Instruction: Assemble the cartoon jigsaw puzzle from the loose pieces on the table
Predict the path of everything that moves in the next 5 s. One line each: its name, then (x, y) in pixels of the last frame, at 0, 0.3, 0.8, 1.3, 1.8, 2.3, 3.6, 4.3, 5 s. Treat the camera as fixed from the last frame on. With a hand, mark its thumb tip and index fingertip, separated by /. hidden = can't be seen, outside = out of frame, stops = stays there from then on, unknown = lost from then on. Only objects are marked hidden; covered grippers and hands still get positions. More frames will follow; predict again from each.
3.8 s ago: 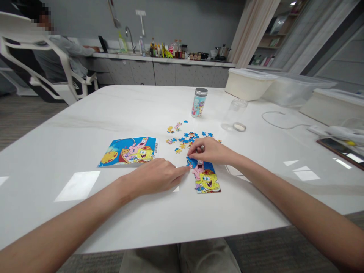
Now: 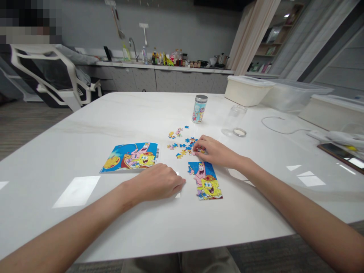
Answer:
left hand: (183, 181)/(168, 189) (181, 182)/(168, 189) (181, 182)/(169, 188) (181, 182)/(169, 189) (182, 182)/(169, 189) (181, 182)/(168, 189) (181, 177)/(167, 178) (181, 152)/(178, 149) (180, 156)/(178, 154)
right hand: (197, 153)/(194, 153) (200, 152)/(195, 152) (200, 151)/(198, 151) (200, 151)/(198, 149) (209, 147)/(212, 147) (199, 140)/(219, 145) (206, 148)/(215, 153) (201, 143)/(208, 155) (200, 148)/(212, 155)

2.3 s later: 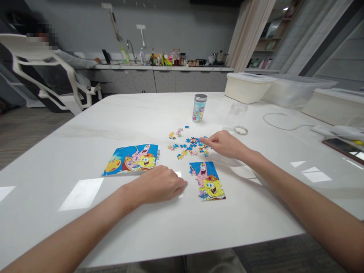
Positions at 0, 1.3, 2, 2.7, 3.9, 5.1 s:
small multicolored puzzle piece: hidden hidden hidden (177, 155) (190, 142) (199, 141)
left hand: (183, 183)/(170, 191) (183, 178)/(168, 179) (182, 153)/(179, 149) (181, 156)/(179, 155) (192, 141)/(190, 148) (170, 147)/(171, 149)
right hand: (200, 140)/(220, 144) (207, 148)/(216, 152) (202, 143)/(210, 154) (201, 148)/(213, 154) (193, 148)/(193, 147) (200, 147)/(201, 146)

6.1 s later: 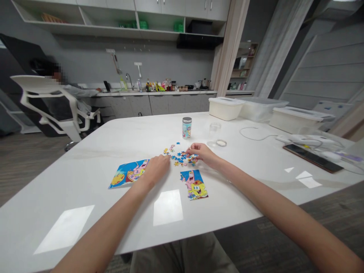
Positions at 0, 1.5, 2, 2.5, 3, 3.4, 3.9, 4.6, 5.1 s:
right hand: (187, 153)/(192, 151) (194, 153)/(187, 151) (186, 155)/(187, 153) (186, 150)/(188, 154) (188, 144)/(199, 152) (186, 155)/(185, 152) (188, 149)/(184, 151) (185, 152)/(185, 153) (187, 155)/(188, 156)

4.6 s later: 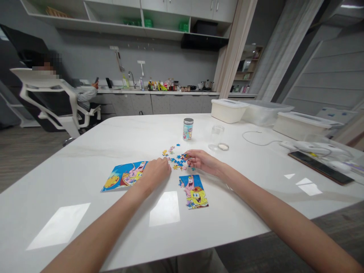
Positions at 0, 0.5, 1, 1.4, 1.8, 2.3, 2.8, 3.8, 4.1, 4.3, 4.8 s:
small white-backed puzzle piece: hidden hidden (185, 158) (184, 157) (189, 152) (191, 154) (188, 156) hidden hidden hidden hidden
right hand: (186, 155)/(185, 156) (187, 158)/(188, 159) (188, 160)/(186, 160) (186, 161)/(184, 159) (188, 156)/(189, 151) (192, 157)/(192, 151) (187, 159)/(188, 153) (187, 158)/(188, 152) stops

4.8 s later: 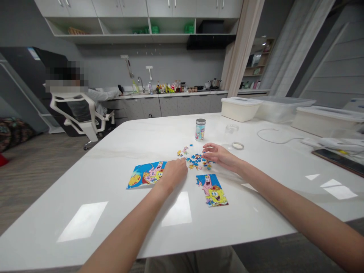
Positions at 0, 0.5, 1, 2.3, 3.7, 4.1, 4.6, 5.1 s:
left hand: (184, 165)/(182, 166) (184, 165)/(184, 164) (181, 166)/(183, 167) (184, 169)/(194, 164) (187, 169)/(188, 171) (187, 169)/(190, 168) (188, 169)/(189, 169) (191, 169)/(188, 169)
right hand: (204, 156)/(205, 149) (197, 151)/(197, 149) (220, 154)/(214, 154) (214, 167)/(205, 170) (221, 162)/(213, 162) (221, 163)/(212, 163) (219, 165)/(211, 163) (210, 163)/(211, 160)

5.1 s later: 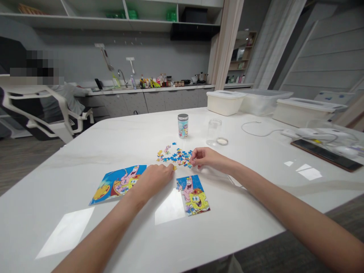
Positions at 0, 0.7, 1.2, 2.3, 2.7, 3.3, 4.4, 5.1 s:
right hand: (192, 164)/(193, 161) (194, 159)/(191, 153) (193, 159)/(191, 154) stops

